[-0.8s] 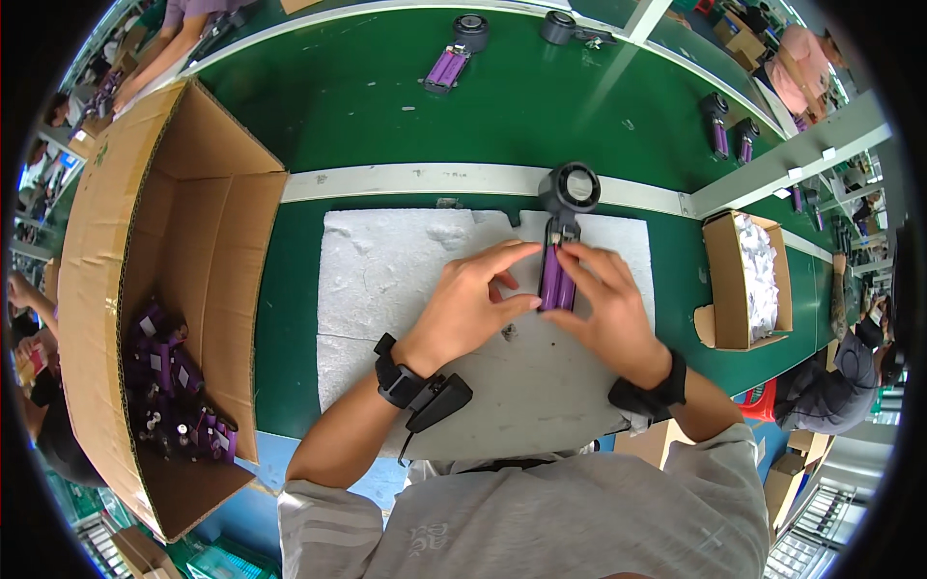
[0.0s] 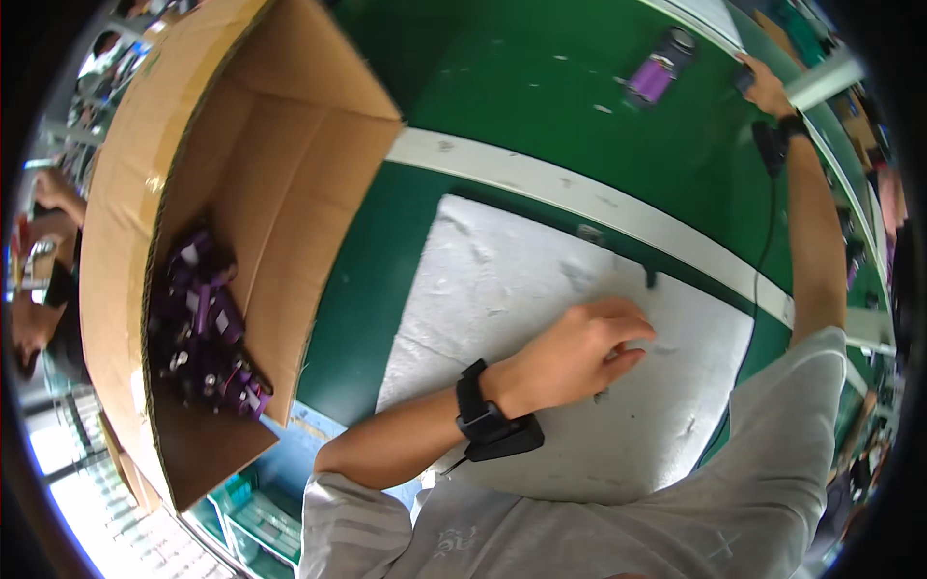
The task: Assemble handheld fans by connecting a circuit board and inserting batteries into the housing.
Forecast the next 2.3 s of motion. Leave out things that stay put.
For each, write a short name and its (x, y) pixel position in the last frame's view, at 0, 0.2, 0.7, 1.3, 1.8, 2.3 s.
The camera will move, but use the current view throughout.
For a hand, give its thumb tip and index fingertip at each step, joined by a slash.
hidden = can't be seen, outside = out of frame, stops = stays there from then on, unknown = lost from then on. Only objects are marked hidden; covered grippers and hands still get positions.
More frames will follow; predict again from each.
black fan with empty battery housing: (747, 80) (743, 75) (668, 377) (655, 368) stops
purple battery pack: hidden hidden hidden hidden (701, 406) (683, 399)
left hand: (621, 347)/(635, 327) (635, 340)/(647, 323) (297, 216)/(279, 180) (202, 271)/(192, 252) (649, 428)/(682, 401) (622, 393)/(636, 362)
right hand: (728, 79)/(717, 45) (744, 78)/(742, 53) (678, 277)/(705, 272) (699, 369)/(707, 342) (732, 391)/(682, 369) (700, 363)/(712, 330)

